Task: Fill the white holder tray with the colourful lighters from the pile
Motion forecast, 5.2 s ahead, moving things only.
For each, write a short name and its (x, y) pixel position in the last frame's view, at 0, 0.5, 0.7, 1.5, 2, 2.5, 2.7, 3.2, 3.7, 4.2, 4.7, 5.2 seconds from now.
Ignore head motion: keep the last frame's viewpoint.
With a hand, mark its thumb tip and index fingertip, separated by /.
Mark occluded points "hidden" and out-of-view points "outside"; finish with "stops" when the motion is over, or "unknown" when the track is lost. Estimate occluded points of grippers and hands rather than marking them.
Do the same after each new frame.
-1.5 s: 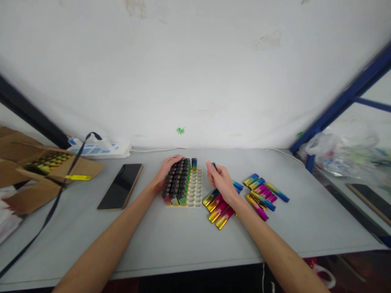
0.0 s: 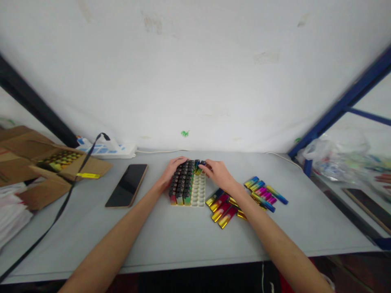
blue and gold lighter: (233, 182) (233, 182) (233, 182) (233, 182) (231, 182) (232, 181) (232, 181) (233, 181) (229, 173) (222, 166) (217, 169) (218, 175)
left hand: (188, 159)/(190, 162) (188, 159)/(190, 162) (188, 159)/(190, 162) (168, 157)/(168, 154) (168, 153)/(168, 148) (173, 156)/(174, 155) (174, 155)/(174, 156) (178, 153)/(175, 153) (172, 152)/(175, 150) (178, 154)/(181, 159) (178, 156)/(182, 159) (180, 156)/(182, 160)
right hand: (199, 166)/(203, 172) (205, 173)/(208, 175) (231, 177)/(231, 179) (245, 178)/(244, 181) (231, 182)/(230, 181) (231, 182)/(230, 181) (231, 182)/(229, 181) (232, 182)/(231, 182) (229, 173)/(226, 169) (216, 160)/(214, 170) (210, 167)/(213, 177) (205, 171)/(218, 183)

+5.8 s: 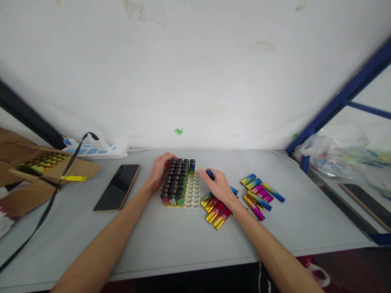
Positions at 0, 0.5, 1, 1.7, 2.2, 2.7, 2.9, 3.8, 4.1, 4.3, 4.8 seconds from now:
blue and gold lighter: (210, 175) (202, 173) (194, 172) (191, 169) stops
blue and gold lighter: (208, 199) (208, 199) (208, 199) (208, 199) (208, 201) (209, 187) (210, 175) (219, 174) (219, 175) (217, 175) (208, 173)
right hand: (199, 170)/(209, 181) (200, 170)/(205, 179) (194, 173)/(198, 174) (195, 178)/(200, 180) (210, 196)/(211, 192) (212, 186)/(214, 181) (211, 169)/(211, 167) (206, 168)/(219, 183) (207, 169)/(216, 183) (205, 168)/(215, 182) (204, 170)/(209, 177)

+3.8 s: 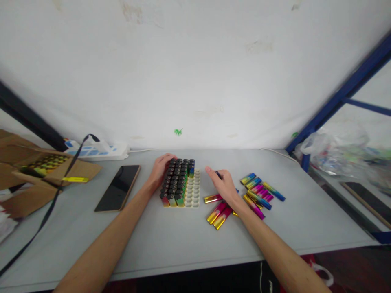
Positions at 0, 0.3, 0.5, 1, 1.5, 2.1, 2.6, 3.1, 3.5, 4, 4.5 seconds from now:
blue and gold lighter: (218, 174) (218, 174) (216, 175) (206, 173) (195, 175) (191, 173) stops
blue and gold lighter: (274, 191) (274, 191) (274, 191) (274, 191) (274, 191) (274, 191) (274, 191) (274, 192) (274, 192) (265, 173) (206, 173)
right hand: (205, 168)/(218, 183) (206, 169)/(216, 183) (205, 168)/(215, 182) (203, 170)/(209, 177) (195, 177)/(200, 182) (192, 179)/(196, 182) (250, 177)/(250, 180) (259, 180)/(261, 177) (275, 183)/(275, 184) (260, 172)/(258, 172) (202, 164)/(203, 177)

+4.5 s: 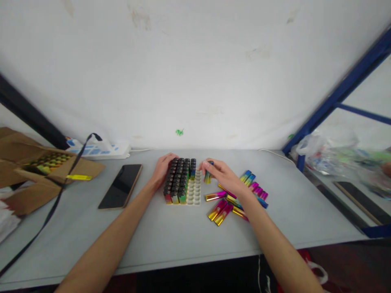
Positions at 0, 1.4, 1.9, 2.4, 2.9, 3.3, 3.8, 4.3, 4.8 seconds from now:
blue and gold lighter: (208, 171) (205, 171) (197, 175) (193, 176) stops
right hand: (204, 163)/(204, 175) (196, 168)/(201, 176) (195, 173)/(201, 182) (191, 180)/(193, 179) (197, 185)/(197, 186) (200, 187)/(198, 188) (199, 186)/(198, 188) (229, 174)/(228, 174) (237, 187)/(236, 186)

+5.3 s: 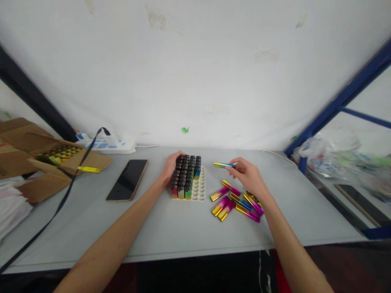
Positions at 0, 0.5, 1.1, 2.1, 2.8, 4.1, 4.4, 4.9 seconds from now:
blue and gold lighter: (225, 165) (214, 166) (218, 168) (213, 168) (200, 178) (197, 174) stops
blue and gold lighter: (248, 175) (248, 175) (248, 175) (248, 175) (248, 175) (232, 168) (217, 158) (219, 169)
left hand: (183, 151)/(186, 158) (175, 149)/(181, 156) (175, 149)/(181, 156) (178, 150)/(182, 157) (182, 153)/(182, 158) stops
right hand: (226, 168)/(229, 167) (212, 159)/(212, 161) (208, 165)/(214, 180) (205, 168)/(208, 176) (197, 179)/(200, 182) (233, 170)/(231, 163) (213, 157)/(211, 158) (216, 158)/(221, 177)

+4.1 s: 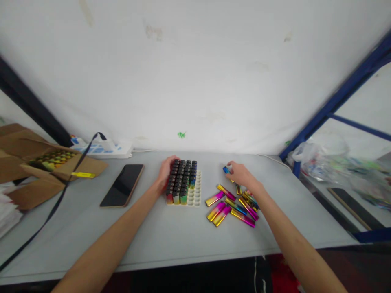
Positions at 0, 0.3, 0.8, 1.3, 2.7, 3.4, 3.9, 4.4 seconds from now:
blue and gold lighter: (228, 172) (212, 163) (215, 173) (214, 176) (195, 182) (192, 184) stops
blue and gold lighter: (239, 189) (239, 189) (239, 189) (239, 189) (239, 189) (239, 189) (237, 180) (223, 164)
right hand: (229, 174)/(227, 167) (208, 162)/(207, 162) (211, 163)/(216, 182) (210, 170)/(214, 182) (194, 182)/(199, 184) (190, 188)/(195, 186) (233, 178)/(235, 176) (215, 160)/(217, 171)

